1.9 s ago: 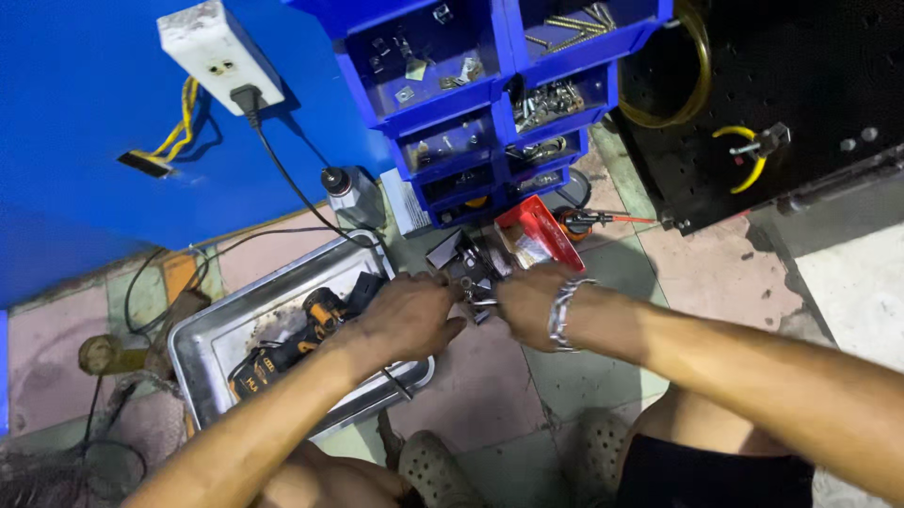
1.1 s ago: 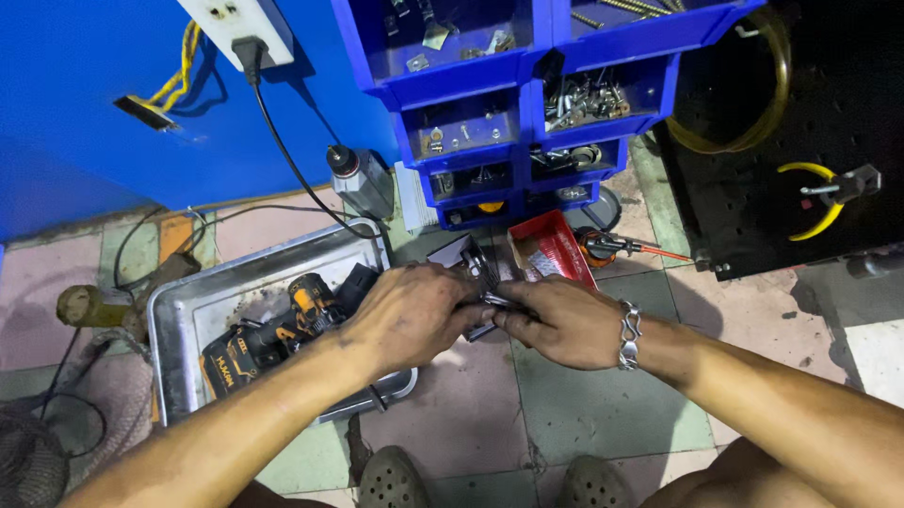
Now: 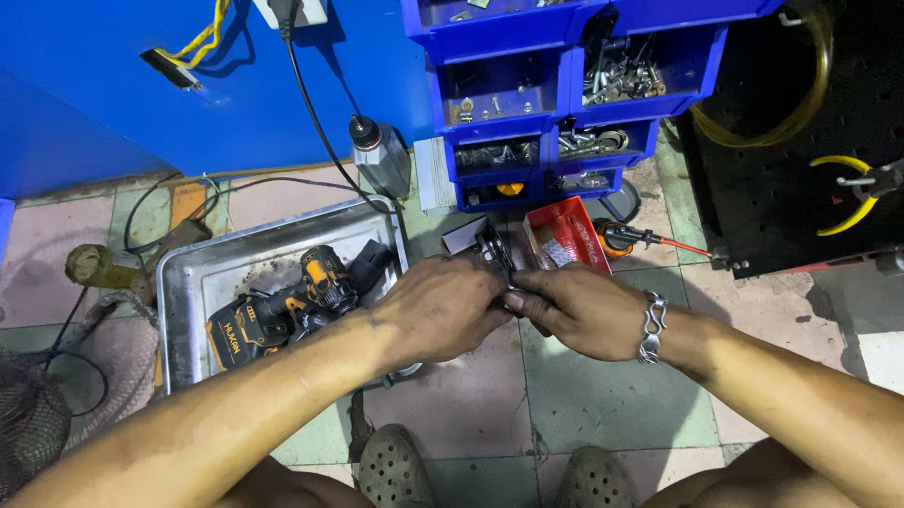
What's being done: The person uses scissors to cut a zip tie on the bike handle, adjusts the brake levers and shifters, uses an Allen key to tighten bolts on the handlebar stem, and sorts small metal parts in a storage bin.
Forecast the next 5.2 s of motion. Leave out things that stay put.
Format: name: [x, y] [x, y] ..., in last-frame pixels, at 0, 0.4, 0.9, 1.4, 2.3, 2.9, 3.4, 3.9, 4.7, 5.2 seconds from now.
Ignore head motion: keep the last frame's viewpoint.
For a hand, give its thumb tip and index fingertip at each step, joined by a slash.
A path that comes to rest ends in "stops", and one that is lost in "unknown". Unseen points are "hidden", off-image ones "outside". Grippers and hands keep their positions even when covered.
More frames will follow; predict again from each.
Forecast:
curved silver metal bracket: [508, 286] [506, 292] hidden hidden hidden [553, 239] [551, 242] [547, 253] [531, 277] [535, 280]
small silver bolt: hidden hidden hidden hidden [490, 174] [498, 248] [506, 261] hidden hidden hidden
left hand: [504, 315]/[486, 308] [493, 333]/[480, 320] [441, 235]/[437, 233] [470, 54]/[472, 41] [486, 193]/[477, 175] [486, 265]/[491, 250] [500, 274]/[506, 264] [524, 156]/[512, 146] [535, 233]/[523, 223] [559, 233]/[529, 225]
right hand: [511, 303]/[512, 292] [511, 311]/[518, 309] [507, 318]/[506, 309] [494, 308]/[501, 304] [492, 314]/[513, 309] [527, 257]/[530, 260] [523, 266]/[528, 260] [537, 269]/[532, 246] [521, 292]/[529, 276] [524, 295]/[527, 272]

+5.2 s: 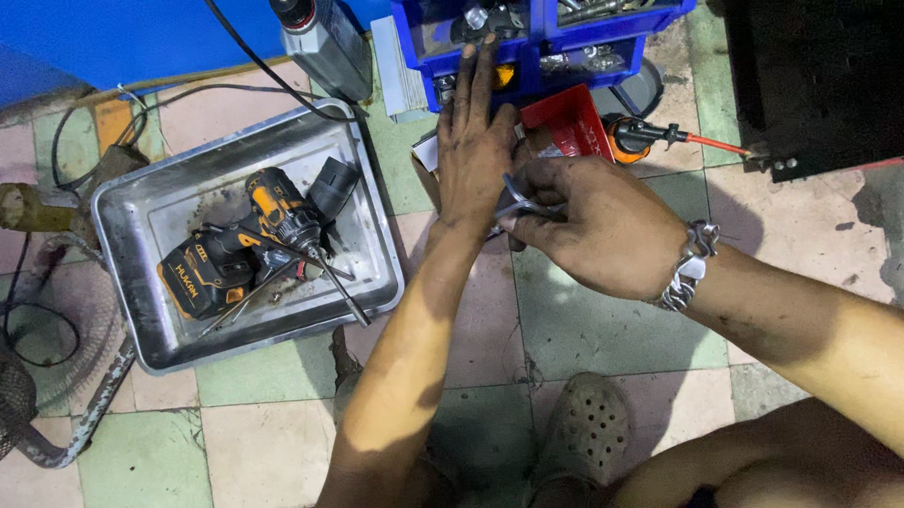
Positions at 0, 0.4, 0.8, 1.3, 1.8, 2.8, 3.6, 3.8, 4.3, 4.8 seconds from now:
curved silver metal bracket: [520, 202] [515, 210] [505, 214] [509, 212] [506, 206] [514, 80] [479, 92] [476, 103] [479, 107] [508, 61]
left hand: [555, 136]/[518, 127] [550, 133]/[516, 126] [528, 135]/[511, 132] [518, 139]/[511, 132] [519, 137]/[509, 125] [522, 139]/[507, 88] [525, 139]/[491, 82] [515, 130]/[481, 72] [516, 133]/[476, 68] [427, 79]/[439, 68]
right hand: [505, 224]/[510, 191] [511, 233]/[508, 202] [498, 234]/[502, 217] [498, 230]/[512, 226] [499, 220]/[500, 214] [510, 92]/[510, 99] [463, 108]/[468, 112] [448, 111]/[461, 125] [455, 129]/[463, 126] [467, 67]/[471, 82]

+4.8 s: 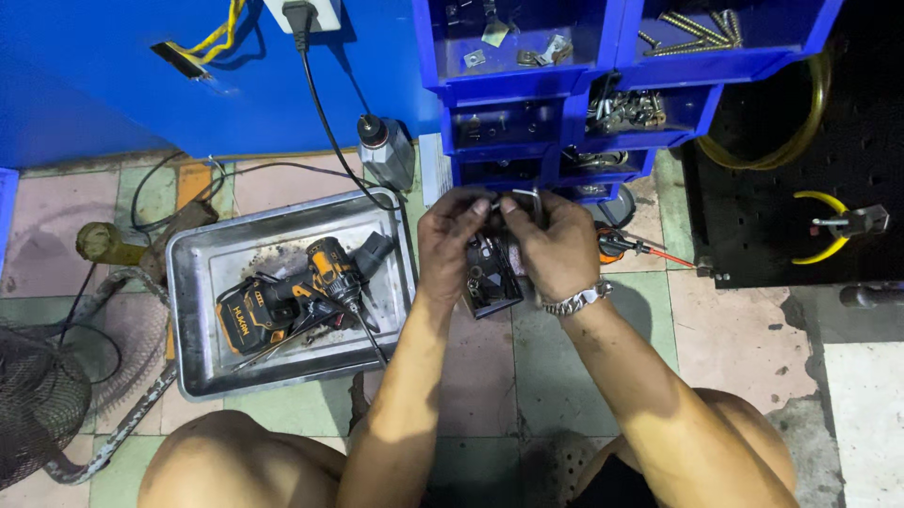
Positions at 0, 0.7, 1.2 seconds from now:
curved silver metal bracket: [533, 200] [542, 198] [419, 325]
left hand: [480, 205]/[487, 197] [500, 209]/[498, 197] [385, 370]/[381, 366]
right hand: [507, 202]/[507, 207] [524, 205]/[522, 214] [413, 341]/[407, 339]

